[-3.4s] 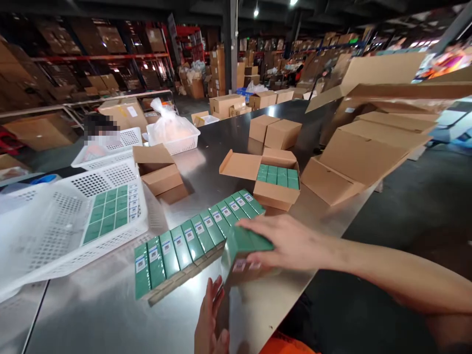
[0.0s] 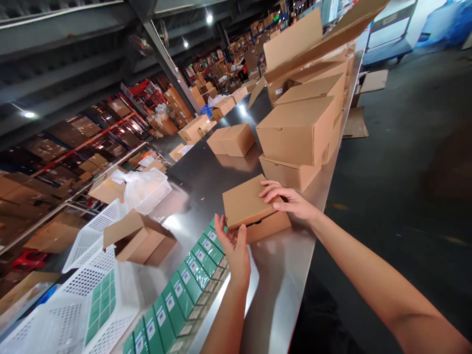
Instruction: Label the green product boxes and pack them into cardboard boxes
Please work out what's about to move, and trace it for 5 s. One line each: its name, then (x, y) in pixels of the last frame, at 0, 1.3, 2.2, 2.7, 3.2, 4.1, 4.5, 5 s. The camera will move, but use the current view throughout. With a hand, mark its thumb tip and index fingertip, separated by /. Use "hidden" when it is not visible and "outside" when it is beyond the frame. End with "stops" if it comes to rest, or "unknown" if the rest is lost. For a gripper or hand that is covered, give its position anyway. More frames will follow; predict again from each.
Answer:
cardboard box with flip lid: (254, 209) (277, 228) (301, 117) (312, 68) stops
cardboard box with flip lid: (136, 239) (136, 239) (136, 239) (137, 237) (176, 194) (268, 202) (259, 193) (278, 218)
left hand: (241, 224)/(217, 217) (252, 272)/(240, 258) (182, 229)/(178, 217) (130, 240)/(124, 237) (175, 187)/(169, 180) (254, 185)/(269, 169) (238, 187)/(245, 168) (249, 195)/(253, 202)
right hand: (273, 208)/(266, 205) (302, 291)/(311, 243) unknown

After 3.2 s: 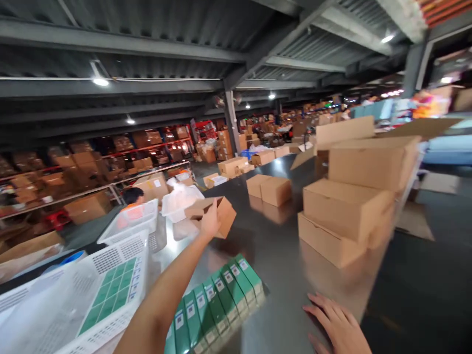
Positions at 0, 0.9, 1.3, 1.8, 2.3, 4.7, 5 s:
cardboard box with flip lid: (215, 216) (311, 261) (298, 249) (313, 284) (297, 278) stops
bunch of green product boxes: (238, 283) (238, 283) (238, 283) (238, 283) (238, 283) (245, 314) (244, 314)
bunch of green product boxes: (174, 336) (174, 336) (174, 336) (167, 339) (158, 343) outside outside
left hand: (222, 210)/(219, 202) (298, 238)/(315, 230) (278, 234)/(287, 219) (285, 246)/(285, 255) (156, 317)/(154, 306) unknown

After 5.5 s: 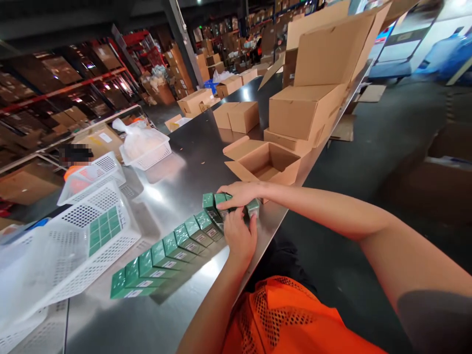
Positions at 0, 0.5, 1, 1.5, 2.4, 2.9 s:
bunch of green product boxes: (227, 206) (231, 206) (231, 206) (230, 209) (264, 165) (256, 176)
left hand: (253, 214)/(242, 205) (200, 195)/(196, 187) (207, 200)/(208, 188) (204, 199)/(202, 185) (229, 219)/(237, 204) (110, 252)/(118, 221)
right hand: (217, 207)/(217, 195) (231, 219)/(223, 189) (217, 218)/(213, 190) (211, 208)/(211, 195) (244, 156)/(258, 143) (254, 190)/(253, 168)

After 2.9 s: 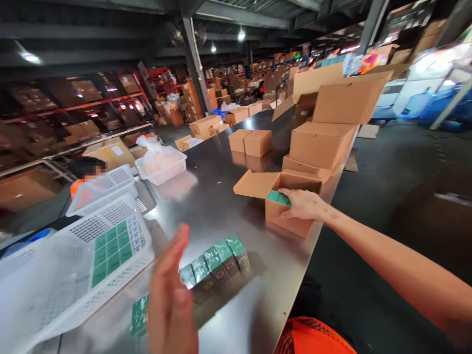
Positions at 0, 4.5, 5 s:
bunch of green product boxes: (151, 307) (310, 177) (303, 184)
right hand: (284, 214)/(280, 191) (289, 167)/(297, 161) (334, 183)/(323, 184)

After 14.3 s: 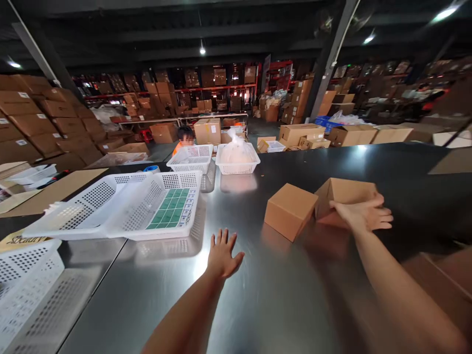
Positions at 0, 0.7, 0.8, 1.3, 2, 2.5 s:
closed cardboard box: (343, 202) (268, 329) (268, 329) (240, 335) (208, 339) (203, 334)
left hand: (243, 253)/(236, 235) (221, 298)/(225, 278) (220, 308)/(226, 287) outside/(195, 336) outside outside
right hand: (329, 201)/(375, 199) (325, 349)/(341, 303) (326, 316)/(331, 280) (241, 301)/(246, 278) outside/(196, 265) (181, 345)/(182, 261)

